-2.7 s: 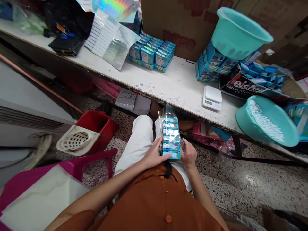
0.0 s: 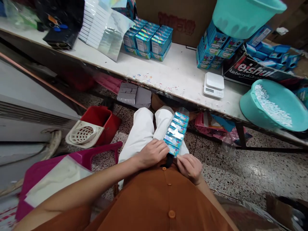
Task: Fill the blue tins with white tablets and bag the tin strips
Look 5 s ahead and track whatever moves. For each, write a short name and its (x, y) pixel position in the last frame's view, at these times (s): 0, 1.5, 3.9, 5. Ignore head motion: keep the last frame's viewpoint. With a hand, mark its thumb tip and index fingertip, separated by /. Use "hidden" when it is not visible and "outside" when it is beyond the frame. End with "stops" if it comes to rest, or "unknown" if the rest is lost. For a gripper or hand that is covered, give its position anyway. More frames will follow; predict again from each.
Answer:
strip of blue tins: (176, 133) (172, 134) (182, 77) (186, 51)
clear plastic bag: (177, 130) (172, 132) (182, 77) (185, 52)
left hand: (166, 153)/(166, 152) (160, 160)/(161, 160) (179, 72)/(180, 74) (162, 73)/(161, 66)
right hand: (179, 161)/(176, 158) (174, 163)/(173, 163) (194, 81)/(191, 80) (183, 88)/(188, 86)

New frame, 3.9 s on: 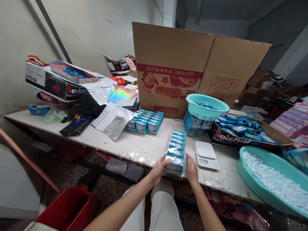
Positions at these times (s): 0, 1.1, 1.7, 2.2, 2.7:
strip of blue tins: (176, 151) (176, 126) stops
clear plastic bag: (176, 153) (176, 127) stops
strip of blue tins: (155, 120) (155, 120) (156, 120) (157, 120) (157, 134)
left hand: (172, 160)/(173, 156) (157, 151)/(156, 145) (156, 134)/(156, 132) (161, 132)/(160, 132) (161, 154)/(160, 156)
right hand: (187, 159)/(185, 154) (178, 163)/(183, 157) stops

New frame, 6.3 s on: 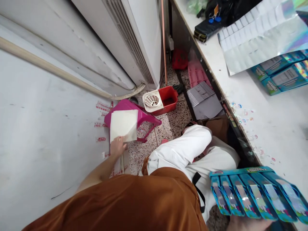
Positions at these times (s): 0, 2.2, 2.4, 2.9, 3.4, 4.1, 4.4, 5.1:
strip of blue tins: (260, 194) (245, 198) stops
clear plastic bag: (124, 126) (190, 89) (284, 151) outside outside outside outside outside
left hand: (127, 142)/(127, 138) (183, 101)/(180, 94) (293, 153)/(281, 142) outside unknown
right hand: (268, 213)/(257, 183) outside (301, 200)/outside outside outside unknown

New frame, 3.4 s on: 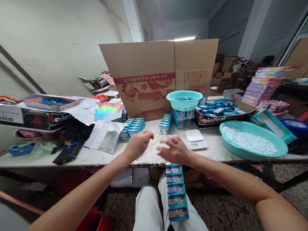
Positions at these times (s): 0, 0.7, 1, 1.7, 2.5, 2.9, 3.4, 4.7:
clear plastic bag: (155, 148) (162, 144) (164, 146) (171, 145) (165, 145) (166, 148) (168, 151) (167, 151)
left hand: (150, 137)/(153, 140) (149, 142)/(154, 140) (155, 138)/(157, 135) (163, 150)/(163, 144) (162, 160)/(158, 155) (164, 161)/(159, 157) (167, 170)/(164, 163) (166, 163)/(168, 161)
right hand: (160, 153)/(159, 147) (175, 131)/(172, 129) (177, 139)/(172, 133) (182, 148)/(179, 141) (181, 159)/(179, 150) (180, 161)/(180, 153) (185, 169)/(185, 160) (183, 161)/(180, 159)

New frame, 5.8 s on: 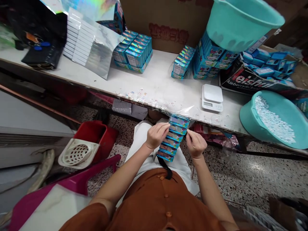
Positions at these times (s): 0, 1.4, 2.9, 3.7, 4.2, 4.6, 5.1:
strip of blue tins: (173, 137) (171, 136) (164, 153) (158, 152) (166, 149) (169, 150) (165, 146)
clear plastic bag: (179, 112) (176, 109) (163, 125) (156, 124) (163, 127) (169, 134) (167, 132)
left hand: (167, 129)/(170, 126) (167, 118)/(166, 119) (156, 141)/(157, 142) (148, 142)/(148, 145) (158, 144)/(157, 146) (161, 148)/(160, 150) (156, 142)/(156, 141)
right hand: (188, 135)/(186, 131) (186, 123)/(184, 126) (174, 137)/(176, 135) (167, 141)/(169, 144) (175, 145)/(176, 147) (181, 151)/(180, 153) (176, 146)/(176, 147)

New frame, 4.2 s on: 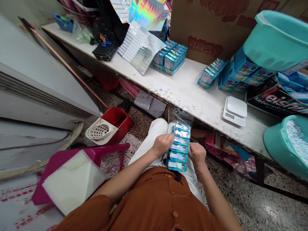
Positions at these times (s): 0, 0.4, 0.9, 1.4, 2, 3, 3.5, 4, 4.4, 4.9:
clear plastic bag: (180, 126) (185, 134) (182, 133) (183, 133) (182, 136) (183, 137) (181, 137) (182, 136) stops
left hand: (173, 140)/(172, 142) (176, 144)/(174, 146) (172, 138)/(171, 138) (172, 143)/(169, 147) (168, 149)/(166, 150) (170, 149)/(176, 146) (168, 150)/(170, 148) (170, 149)/(172, 147) (177, 148)/(179, 147) (179, 149)/(180, 148)
right hand: (189, 146)/(188, 148) (193, 153)/(191, 155) (188, 148)/(188, 150) (188, 153)/(187, 156) (188, 158)/(187, 161) (190, 151)/(190, 149) (190, 155)/(185, 159) (193, 152)/(191, 149) (187, 148)/(189, 153) (188, 150)/(187, 151)

